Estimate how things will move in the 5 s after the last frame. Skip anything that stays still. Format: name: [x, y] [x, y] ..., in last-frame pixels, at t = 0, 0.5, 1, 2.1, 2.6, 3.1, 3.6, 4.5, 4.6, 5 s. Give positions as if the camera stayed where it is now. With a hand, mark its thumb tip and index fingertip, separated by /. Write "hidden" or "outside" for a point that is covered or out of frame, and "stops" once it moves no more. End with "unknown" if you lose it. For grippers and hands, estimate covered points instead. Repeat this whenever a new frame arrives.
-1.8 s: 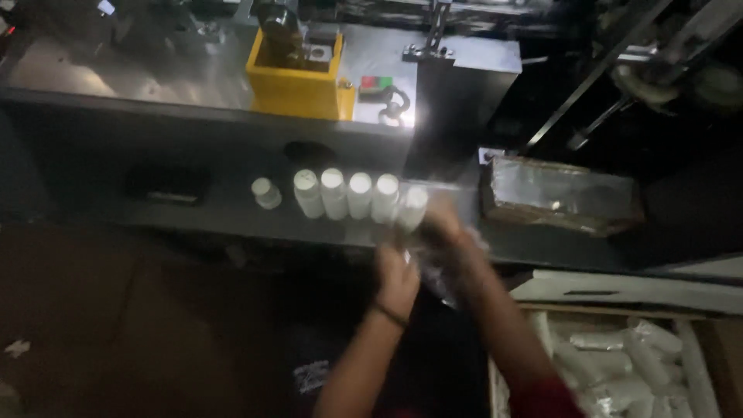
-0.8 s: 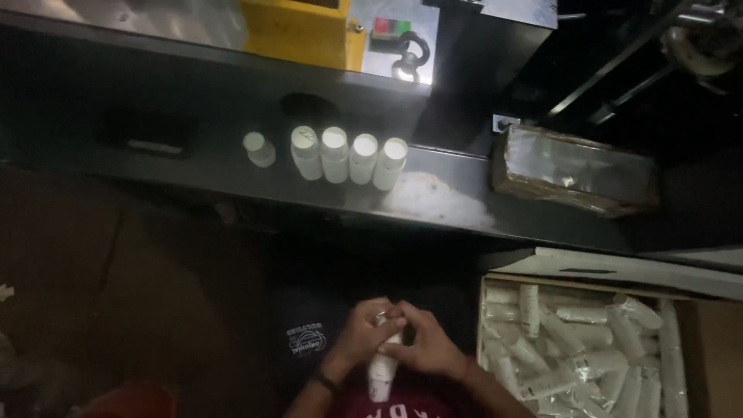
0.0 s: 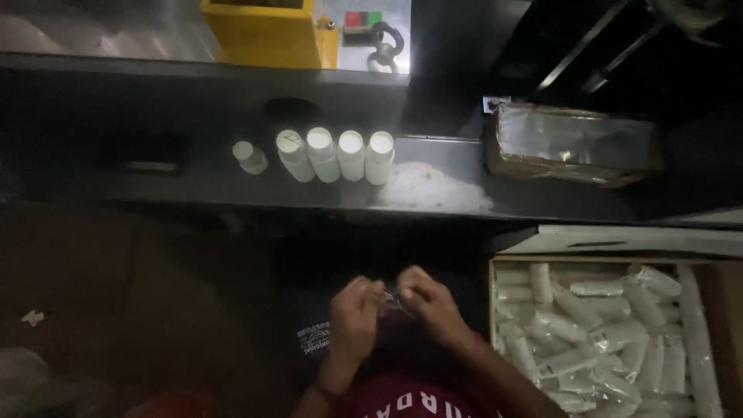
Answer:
white paper cup stack: [380, 157] [380, 157] [383, 153] [395, 370] hidden hidden hidden hidden hidden hidden
long stack of white paper cups: hidden hidden hidden hidden hidden outside hidden [439, 314] [421, 331] [394, 345]
clear plastic sleeve: [392, 304] [394, 364] [402, 160] [394, 354] hidden hidden hidden hidden hidden hidden
left hand: [377, 280]/[382, 289] [375, 323]/[379, 329] [361, 168]/[368, 163] [403, 322]/[404, 330] [396, 315]/[396, 314] unknown
right hand: [405, 290]/[399, 290] [395, 322]/[398, 334] [396, 121]/[387, 122] [412, 321]/[415, 301] [574, 330]/[560, 287] outside outside [494, 259]/[491, 220] [465, 290]/[453, 246] [414, 239]/[417, 201]

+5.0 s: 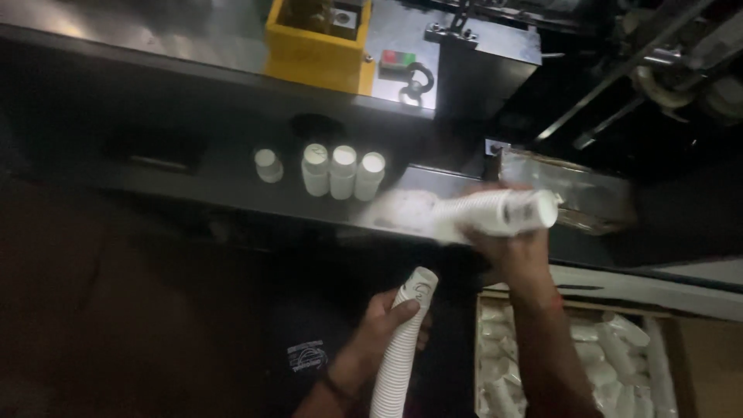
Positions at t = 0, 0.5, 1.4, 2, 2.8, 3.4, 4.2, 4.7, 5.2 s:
long stack of white paper cups: [399, 346] [391, 337] [423, 329] [407, 348] [410, 345] [444, 363] [407, 326] [402, 328] [408, 333]
white paper cup stack: [499, 214] [394, 191] [417, 185] stops
left hand: [416, 303]/[425, 302] [382, 292]/[401, 291] [403, 358]/[412, 332] [401, 324]/[411, 327] [398, 322]/[412, 325] [399, 365]/[411, 341] [393, 320]/[398, 318] [389, 318]/[392, 317] [395, 321]/[396, 321]
right hand: [425, 244]/[429, 210] [397, 218]/[417, 188] [448, 289]/[425, 271] [430, 203]/[438, 179] [425, 193]/[437, 174] [439, 387]/[418, 347] [431, 206]/[463, 173] [462, 216]/[483, 204] [452, 205]/[470, 183]

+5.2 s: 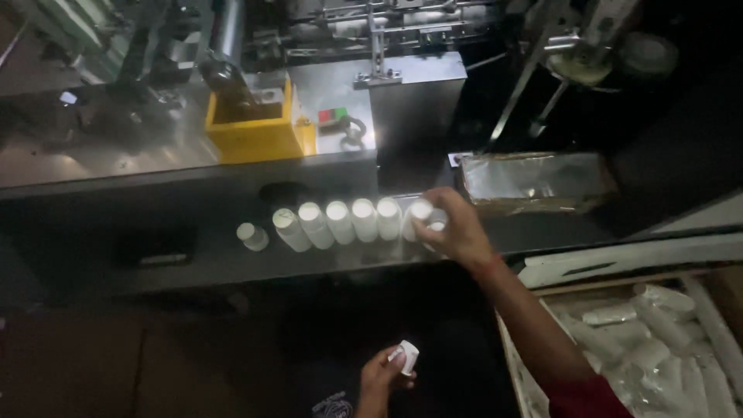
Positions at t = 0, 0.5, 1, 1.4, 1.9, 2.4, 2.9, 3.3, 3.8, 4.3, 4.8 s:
long stack of white paper cups: [405, 358] [401, 352] [401, 355] [401, 354] [399, 352] [393, 356] [270, 295] [250, 221] [250, 230] stops
short white paper cup stack: [438, 223] [437, 227] [435, 232] [429, 232] [433, 226] [447, 205] hidden hidden hidden hidden hidden
clear plastic sleeve: hidden hidden hidden hidden hidden hidden hidden [507, 176] [393, 330] [384, 304] [392, 314]
left hand: [400, 347]/[406, 345] [400, 346]/[404, 348] [400, 346]/[404, 347] [400, 346]/[404, 346] [398, 346]/[403, 345] [394, 351]/[401, 352] [284, 290]/[273, 275] [266, 218]/[248, 215] [415, 329]/[398, 289] [393, 320]/[392, 317] [366, 291]/[376, 301]
right hand: [416, 221]/[426, 196] [439, 229]/[447, 208] [432, 243]/[435, 227] [416, 241]/[416, 219] [421, 240]/[430, 219] [423, 219]/[440, 197] [454, 220]/[461, 203] [506, 174]/[507, 164] [411, 319]/[407, 320] [400, 300]/[396, 307] [406, 294]/[391, 299]

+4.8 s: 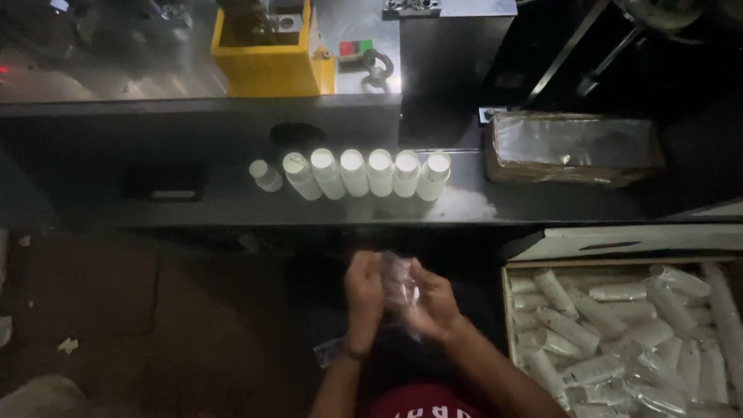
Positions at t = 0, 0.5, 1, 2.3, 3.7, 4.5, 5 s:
white paper cup stack: [433, 175] [433, 175] [434, 195] [407, 362] hidden hidden hidden
clear plastic sleeve: [399, 287] [427, 301] [439, 197] [418, 341] hidden hidden hidden
clear plastic sleeve: hidden hidden hidden hidden [520, 167] [390, 292] [408, 318]
left hand: [375, 262]/[384, 272] [396, 276]/[393, 286] [413, 215]/[418, 211] [430, 347]/[423, 336] [408, 311]/[404, 301] [400, 300]/[402, 290] [392, 302]/[395, 309]
right hand: [416, 269]/[400, 272] [447, 278]/[429, 279] [435, 171]/[431, 171] [430, 323]/[435, 318] [526, 171]/[525, 163] [413, 345]/[417, 315] [420, 294]/[408, 308]

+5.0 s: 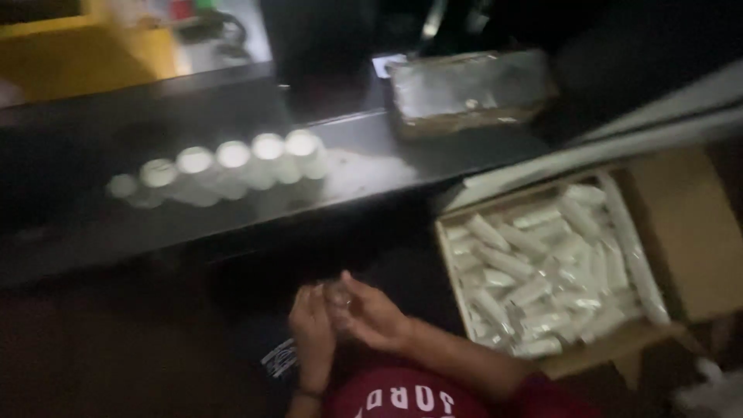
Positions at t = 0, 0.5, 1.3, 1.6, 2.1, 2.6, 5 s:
white paper cup stack: [306, 154] [306, 154] [306, 154] [306, 154] [306, 154] [307, 277] hidden
clear plastic sleeve: [338, 304] [354, 299] hidden hidden [379, 213] [311, 273] hidden
left hand: [318, 291]/[324, 295] [288, 286]/[293, 302] [375, 397]/[371, 399] [367, 349]/[359, 356] [265, 177]/[276, 180] [318, 251]/[320, 239] [310, 294]/[298, 277]
right hand: [344, 279]/[335, 298] [357, 272]/[358, 280] [394, 390]/[406, 382] [382, 369]/[406, 357] [310, 130]/[312, 137] [333, 248]/[335, 251] outside

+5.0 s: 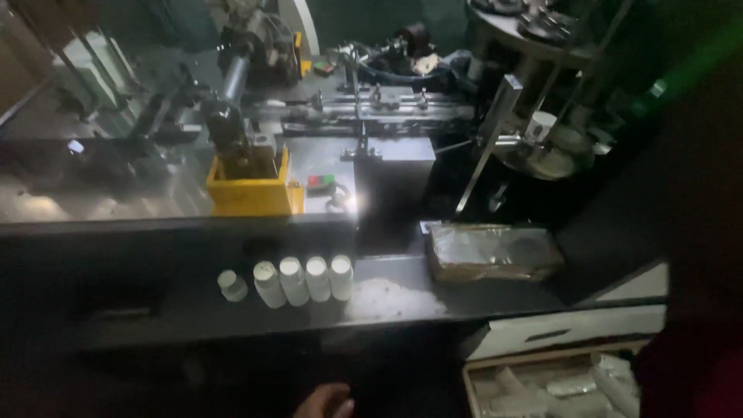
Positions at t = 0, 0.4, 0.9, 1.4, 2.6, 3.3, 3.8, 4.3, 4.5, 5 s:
long stack of white paper cups: hidden outside outside outside outside [374, 410] [374, 403] outside outside [379, 409]
white paper cup stack: hidden hidden hidden hidden hidden [411, 289] [396, 285] [398, 292] [403, 284] [397, 287]
left hand: [348, 397]/[340, 381] [256, 411]/[245, 387] outside outside outside [383, 407]/[382, 399] [376, 415]/[363, 381] outside/[365, 408] outside outside/[378, 406]
right hand: [479, 196]/[474, 165] outside/[399, 411] outside/[399, 386] [359, 298]/[368, 287] [387, 358]/[387, 334] [397, 301]/[409, 282] [378, 385]/[375, 360] [389, 293]/[395, 269] [396, 287]/[402, 263] [400, 312]/[416, 287]

